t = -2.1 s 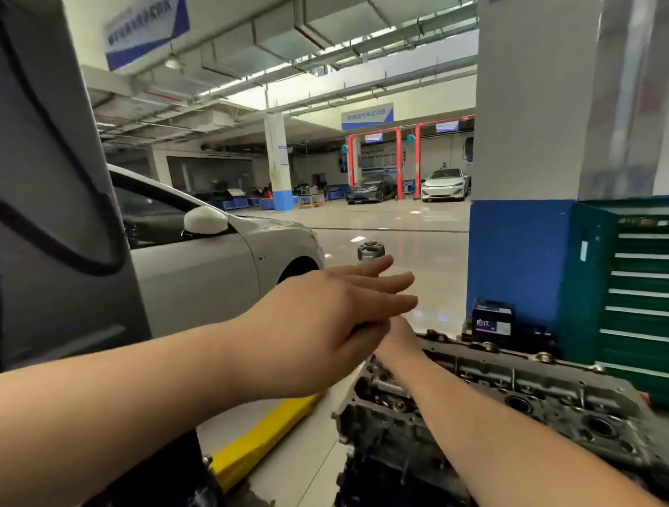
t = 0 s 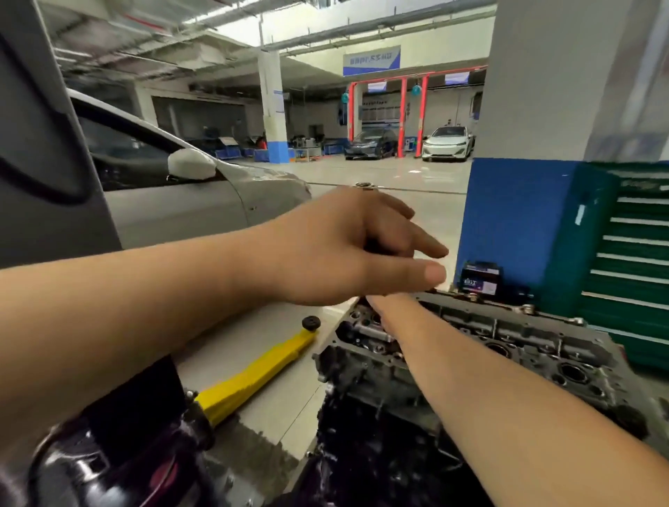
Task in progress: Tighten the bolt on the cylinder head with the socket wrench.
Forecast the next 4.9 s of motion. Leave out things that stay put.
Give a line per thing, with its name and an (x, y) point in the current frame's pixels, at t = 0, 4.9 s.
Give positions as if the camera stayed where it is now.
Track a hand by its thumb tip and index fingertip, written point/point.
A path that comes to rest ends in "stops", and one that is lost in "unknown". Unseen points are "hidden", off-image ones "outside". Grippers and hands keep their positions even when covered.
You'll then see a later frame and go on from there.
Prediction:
right hand: (347, 277)/(343, 267) (348, 271)/(357, 253)

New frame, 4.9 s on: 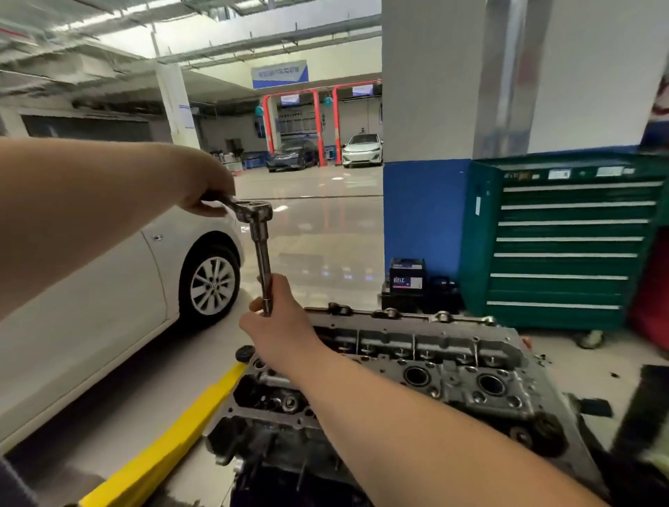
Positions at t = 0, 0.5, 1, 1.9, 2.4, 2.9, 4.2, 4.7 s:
ratchet wrench with black and red handle: hidden hidden (255, 210) (231, 80) (302, 381) (490, 320) outside outside
chrome extension bar with socket bit: (263, 267) (260, 271) (264, 270) (299, 197) (462, 208) (626, 255) (564, 279) (525, 291)
right hand: (245, 312)/(253, 288) (252, 317)/(250, 295) (248, 303)/(251, 297) (275, 184)/(261, 168) (419, 225)/(425, 242) (552, 253)/(584, 295) outside outside

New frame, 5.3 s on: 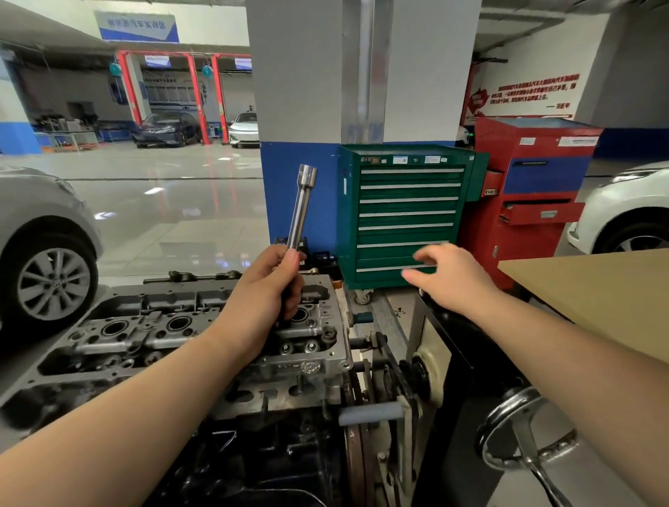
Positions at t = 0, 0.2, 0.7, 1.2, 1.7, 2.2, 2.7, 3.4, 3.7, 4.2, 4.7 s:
chrome extension bar with socket bit: (295, 235) (300, 236) (342, 251) (331, 259) (324, 261) (323, 262) (325, 256) (333, 248) (329, 248) (327, 252) (333, 249)
left hand: (295, 253)/(303, 268) (305, 258)/(315, 262) (325, 338)/(327, 312) (320, 367)/(331, 316) (321, 366)/(330, 318) (321, 369)/(324, 330) (319, 309)/(319, 313) (327, 301)/(338, 303) (338, 308)/(330, 300) (336, 305)/(339, 296) (329, 312)/(330, 303)
right hand: (401, 270)/(414, 255) (301, 219)/(298, 209) (335, 230)/(327, 235) (323, 239)/(315, 244) (317, 242)/(310, 246) (317, 241)/(305, 243) (320, 241)/(308, 228) (323, 244)/(314, 226) (313, 259)/(321, 229) (304, 255)/(324, 234) (306, 247)/(319, 231)

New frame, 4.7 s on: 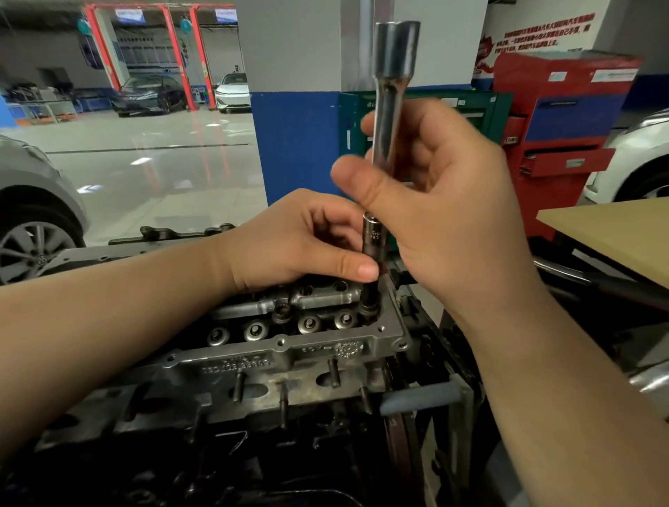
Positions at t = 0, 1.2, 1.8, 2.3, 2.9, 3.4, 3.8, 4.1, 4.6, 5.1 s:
ratchet wrench with black and red handle: (585, 280) (585, 280) (585, 280) (585, 280) (585, 280) (585, 280) (494, 248) (555, 193) hidden outside
chrome extension bar with socket bit: (382, 167) (379, 167) (376, 168) (372, 171) (374, 173) (373, 181) (371, 190) (372, 192) (378, 199) (378, 198)
left hand: (374, 268)/(367, 258) (374, 266)/(368, 252) (376, 261)/(367, 257) (379, 262)/(371, 249) (403, 257)/(396, 251) (394, 246)/(393, 258) (401, 251)/(396, 251) (398, 240)/(391, 250) stops
right hand: (345, 156)/(364, 128) (343, 171)/(374, 140) (347, 163)/(356, 149) (371, 162)/(365, 135) (366, 174)/(366, 150) (470, 160)/(458, 154) (486, 253)/(496, 236) (485, 124)/(475, 154) outside outside/(433, 29)

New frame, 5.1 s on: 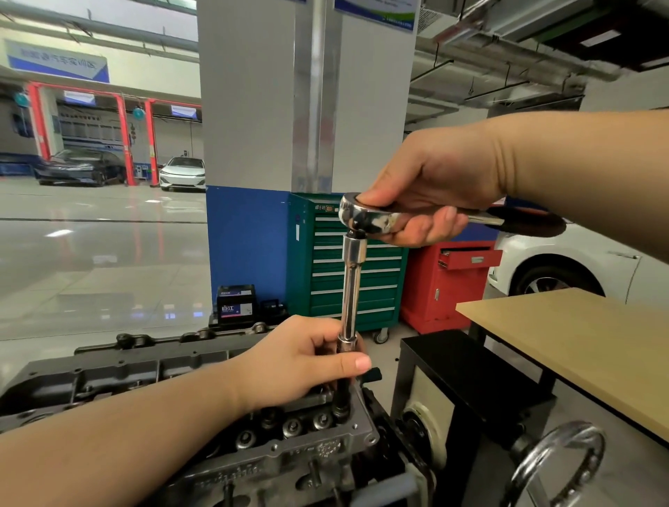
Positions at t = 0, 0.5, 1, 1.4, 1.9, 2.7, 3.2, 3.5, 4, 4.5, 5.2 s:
ratchet wrench with black and red handle: (452, 217) (431, 218) (353, 231) (529, 205) (605, 228) (528, 226) (412, 234) (517, 239) (549, 245) (513, 253) (564, 264)
chrome extension bar with socket bit: (349, 319) (343, 316) (347, 315) (352, 344) (352, 325) (356, 284) (355, 325) (338, 302) (347, 317) stops
left hand: (369, 356)/(363, 355) (362, 351)/(362, 351) (362, 351)/(363, 342) (387, 287)/(382, 270) (389, 274)/(348, 277) (372, 271)/(365, 296) (385, 279)/(355, 304) (364, 279)/(351, 303) (377, 286)/(360, 318) (379, 321)/(362, 350) (367, 307)/(377, 319)
right hand: (362, 202)/(385, 232) (334, 217)/(341, 241) (331, 200)/(329, 233) (316, 191)/(337, 213) (331, 213)/(346, 232) (334, 198)/(370, 224) (322, 203)/(355, 239) (305, 205)/(359, 227) (309, 214)/(358, 205) (303, 214)/(369, 233) (301, 220)/(378, 223)

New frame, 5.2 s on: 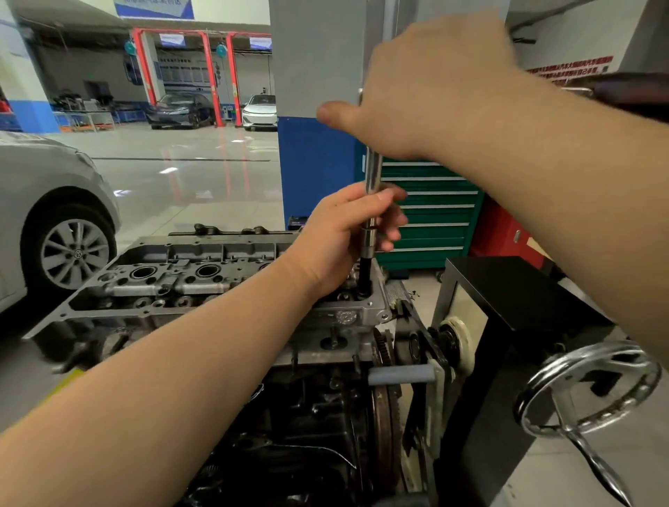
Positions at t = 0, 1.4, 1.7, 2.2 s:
ratchet wrench with black and red handle: (559, 90) (476, 93) (531, 95) (488, 94)
left hand: (388, 197)/(398, 209) (391, 167)/(381, 178) (404, 168)/(395, 183) (404, 165)/(391, 187)
right hand: (319, 100)/(400, 102) (326, 93)/(371, 125) (358, 82)/(404, 99) (343, 82)/(389, 115)

